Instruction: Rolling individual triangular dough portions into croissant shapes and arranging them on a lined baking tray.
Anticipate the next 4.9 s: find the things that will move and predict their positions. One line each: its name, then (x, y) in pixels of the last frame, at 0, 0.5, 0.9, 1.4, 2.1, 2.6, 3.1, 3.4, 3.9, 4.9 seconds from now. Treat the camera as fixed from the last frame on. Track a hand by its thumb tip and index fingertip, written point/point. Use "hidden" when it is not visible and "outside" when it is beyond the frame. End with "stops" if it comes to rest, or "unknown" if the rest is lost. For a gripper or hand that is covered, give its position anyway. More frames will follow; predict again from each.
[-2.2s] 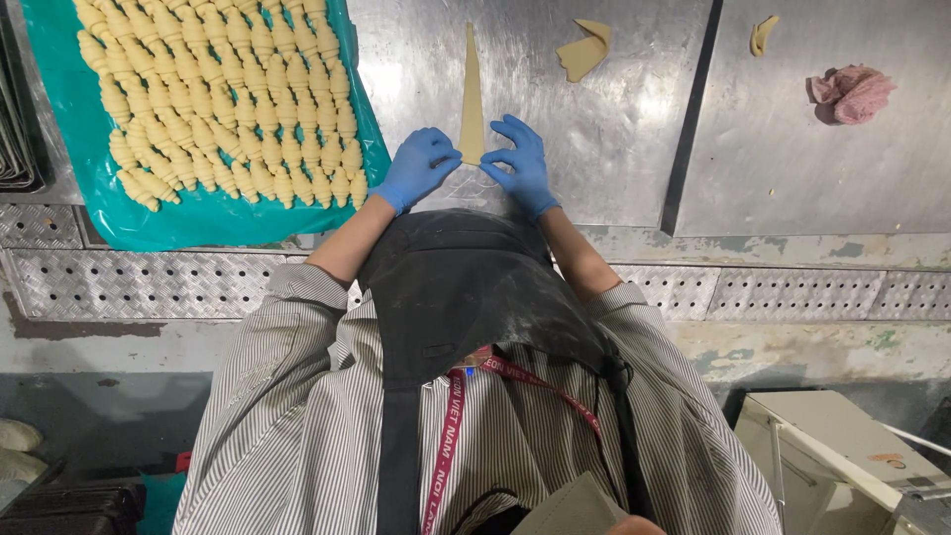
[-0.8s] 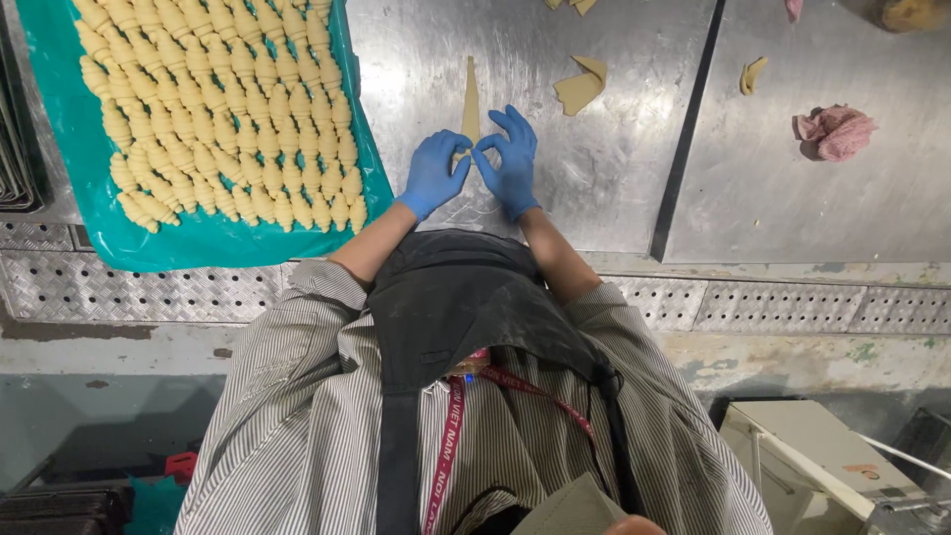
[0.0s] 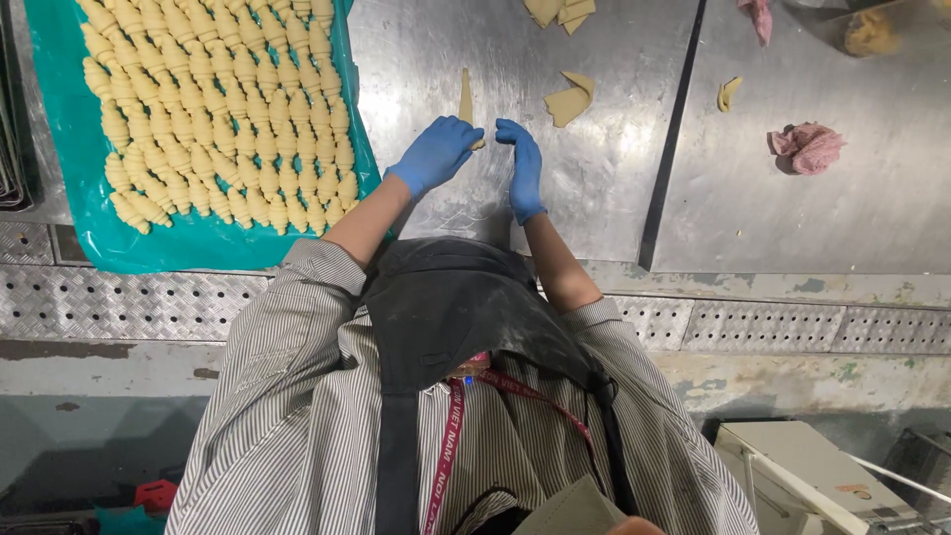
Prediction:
dough triangle rolled into croissant: (468, 128) (485, 146) (499, 155) (508, 149) (504, 147) (499, 142) (463, 155) (447, 166) (202, 165) (190, 212)
dough triangle rolled into croissant: (571, 101) (571, 101) (571, 101) (571, 101) (571, 101) (571, 101) (571, 101) (571, 101) (571, 101) (584, 84)
left hand: (473, 154)/(482, 136) (485, 148)/(487, 122) (500, 158)/(503, 129) (506, 163)/(511, 130) (513, 169)/(508, 127) (496, 162)/(497, 118) (464, 151)/(489, 132) (453, 165)/(473, 138) (237, 161)/(206, 156) (368, 111)/(354, 94)
right hand: (519, 135)/(498, 133) (507, 146)/(502, 149) (516, 161)/(516, 149) (522, 161)/(528, 151) (525, 166)/(529, 149) (521, 164)/(519, 148) (494, 170)/(507, 156) (484, 175)/(499, 160) (497, 157)/(494, 148) (594, 80)/(619, 63)

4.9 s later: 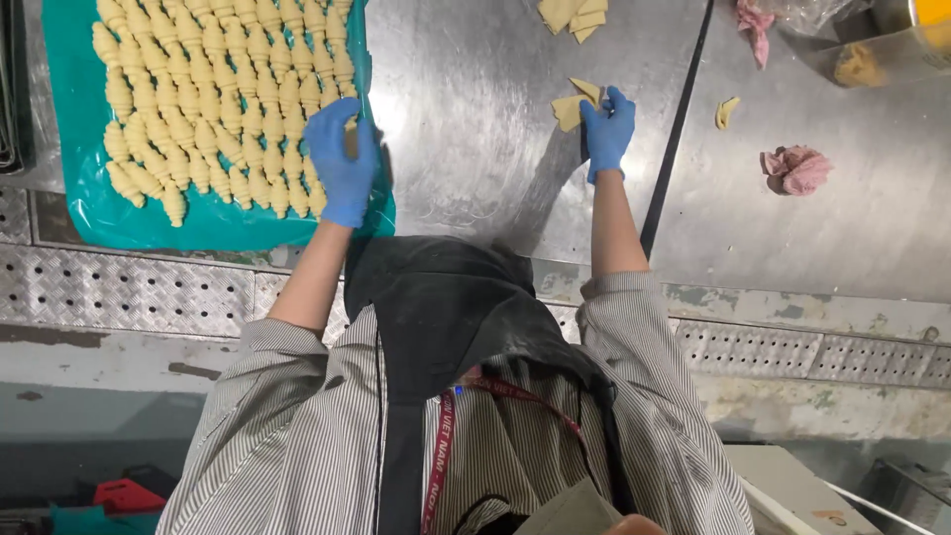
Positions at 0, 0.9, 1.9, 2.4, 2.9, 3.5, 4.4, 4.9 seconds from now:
dough triangle rolled into croissant: (575, 107) (493, 170) (481, 173) (473, 179) (483, 161) (479, 158) (481, 153) (481, 147)
left hand: (366, 123)/(353, 106) (497, 183)/(498, 192) (486, 214)/(487, 223) (482, 222)/(451, 224) (468, 212)/(465, 195) (466, 196)/(462, 195) (469, 194)/(470, 181) (474, 185)/(468, 184)
right hand: (585, 104)/(609, 90) (490, 153)/(486, 148) (492, 80)/(479, 88) (476, 87)/(477, 68) (485, 210)/(488, 197) (475, 201)/(484, 192) (478, 190)/(484, 187) (477, 182)/(485, 179)

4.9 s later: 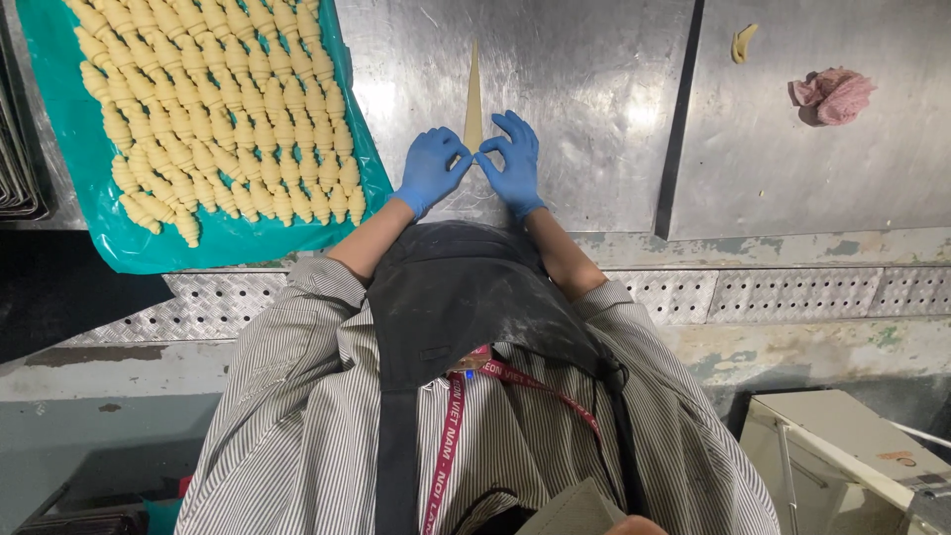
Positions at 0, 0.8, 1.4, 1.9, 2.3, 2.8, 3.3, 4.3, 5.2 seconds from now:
dough triangle rolled into croissant: (473, 119) (475, 119) (497, 121) (509, 128) (524, 131) (521, 126) (520, 125) (502, 117) (458, 126)
left hand: (471, 160)/(465, 160) (470, 169)/(481, 156) (493, 119)/(493, 107) (502, 127)/(505, 107) (512, 129)/(517, 98) (518, 137)/(521, 104) (510, 130)/(515, 91) (508, 137)/(513, 99) (463, 121)/(486, 102)
right hand: (474, 157)/(483, 152) (487, 139)/(489, 138) (515, 125)/(507, 105) (522, 139)/(520, 137) (528, 138)/(530, 132) (530, 133)/(535, 119) (539, 130)/(550, 115) (520, 136)/(522, 123) (497, 124)/(509, 109)

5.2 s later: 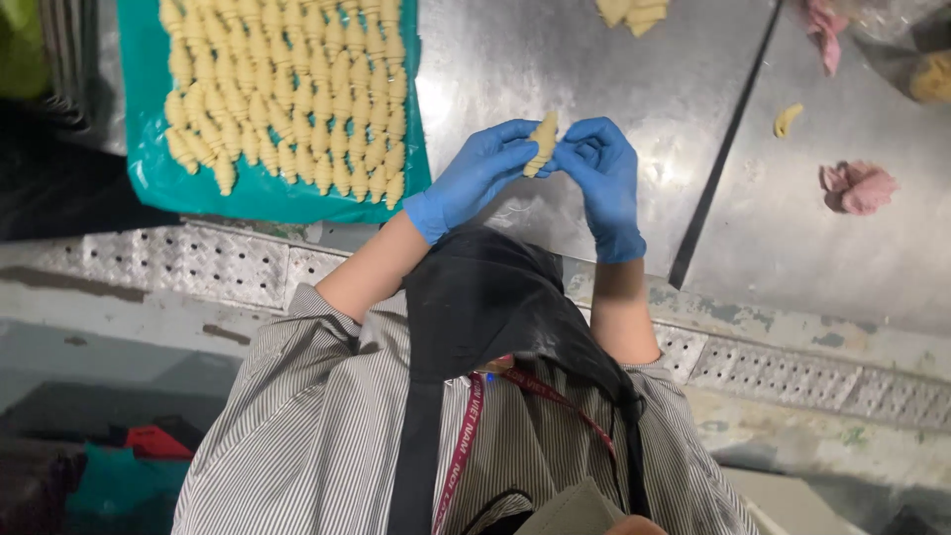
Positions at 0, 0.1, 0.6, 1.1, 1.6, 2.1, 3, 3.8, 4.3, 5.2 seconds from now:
dough triangle rolled into croissant: (541, 144) (490, 140) (222, 173) (229, 172) (287, 199) stops
flat dough triangle: hidden (632, 7) (632, 7) (632, 7) (632, 7) (626, 25) (595, 22) stops
dough triangle rolled into croissant: hidden hidden hidden hidden hidden hidden (656, 37) (675, 25) outside (579, 138)
left hand: (529, 142)/(550, 129) (492, 138)/(507, 119) (252, 173)/(224, 167) (240, 181)/(227, 173) (496, 168)/(491, 170) (525, 178)/(505, 186) (527, 177)/(508, 187) (527, 180)/(507, 188) (535, 167)/(519, 172) (588, 110)/(596, 117)
right hand: (556, 151)/(570, 140) (565, 141)/(563, 125) (534, 171)/(529, 166) (537, 176)/(532, 170) (635, 97)/(646, 86) (610, 28)/(625, 9) (643, 49)/(668, 15) (707, 17)/(701, 16) outside (606, 125)/(601, 115)

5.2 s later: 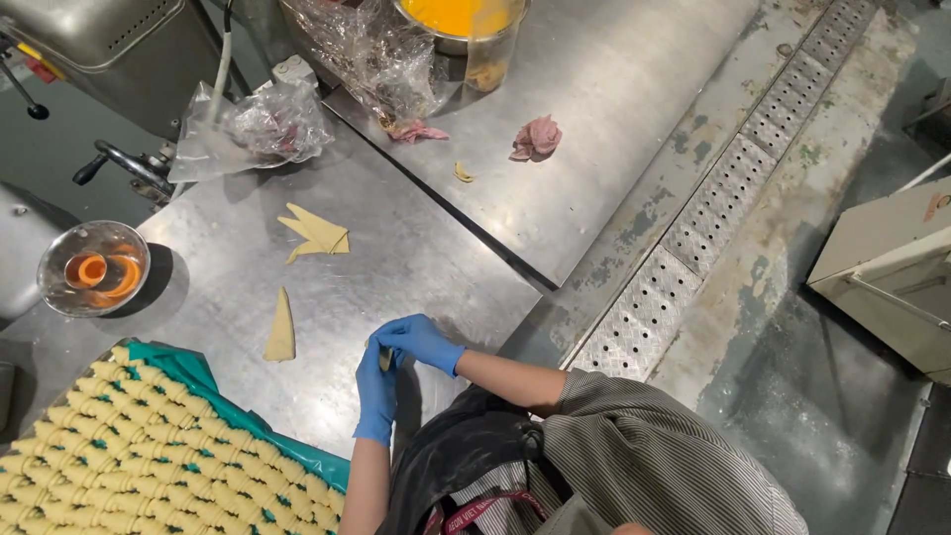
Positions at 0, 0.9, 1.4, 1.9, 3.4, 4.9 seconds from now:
dough triangle rolled into croissant: (386, 358) (382, 374) (373, 371) (357, 358) (390, 383) (399, 377)
left hand: (370, 343)/(384, 331) (371, 366)/(362, 353) (355, 371)/(357, 359) (335, 358)/(340, 346) (398, 395)/(407, 385) (431, 391)/(436, 398)
right hand: (383, 340)/(376, 337) (376, 359)/(376, 358) (370, 360)/(370, 358) (358, 342)/(354, 344) (389, 378)/(386, 378) (337, 329)/(343, 321)

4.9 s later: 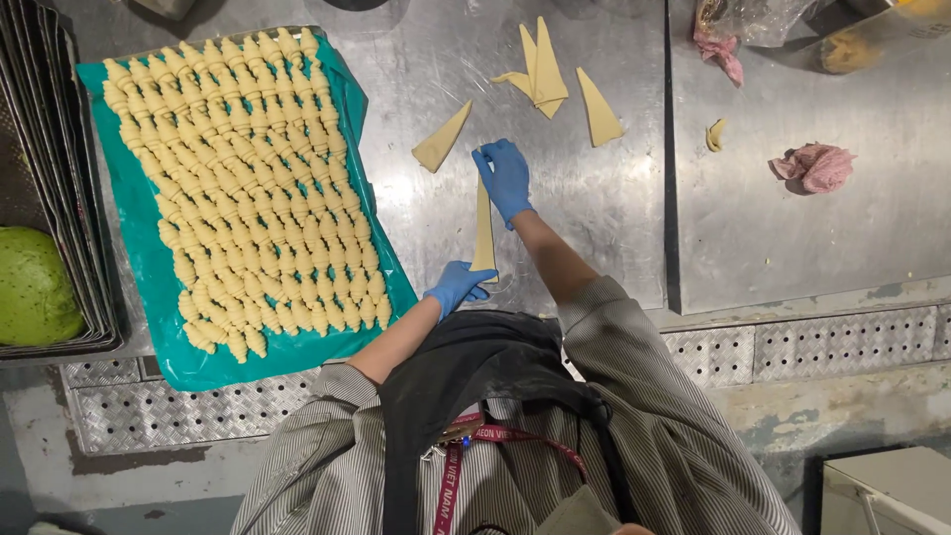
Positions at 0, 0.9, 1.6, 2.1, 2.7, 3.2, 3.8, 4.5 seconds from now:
dough triangle rolled into croissant: (483, 238) (471, 210) (469, 209) (470, 207) (472, 206) (475, 205) (476, 202) (523, 217)
left hand: (495, 270)/(490, 278) (467, 255)/(462, 248) (460, 249)/(458, 247) (468, 252)/(460, 248) (469, 241)/(464, 242) (467, 258)/(479, 246) (479, 221)/(482, 208) (519, 220)/(526, 200)
right hand: (475, 154)/(483, 153) (473, 255)/(477, 250) (473, 252)/(479, 246) (471, 248)/(480, 239) (476, 240)/(483, 234) (482, 230)/(484, 228) (510, 209)/(502, 195) (545, 222)/(547, 218)

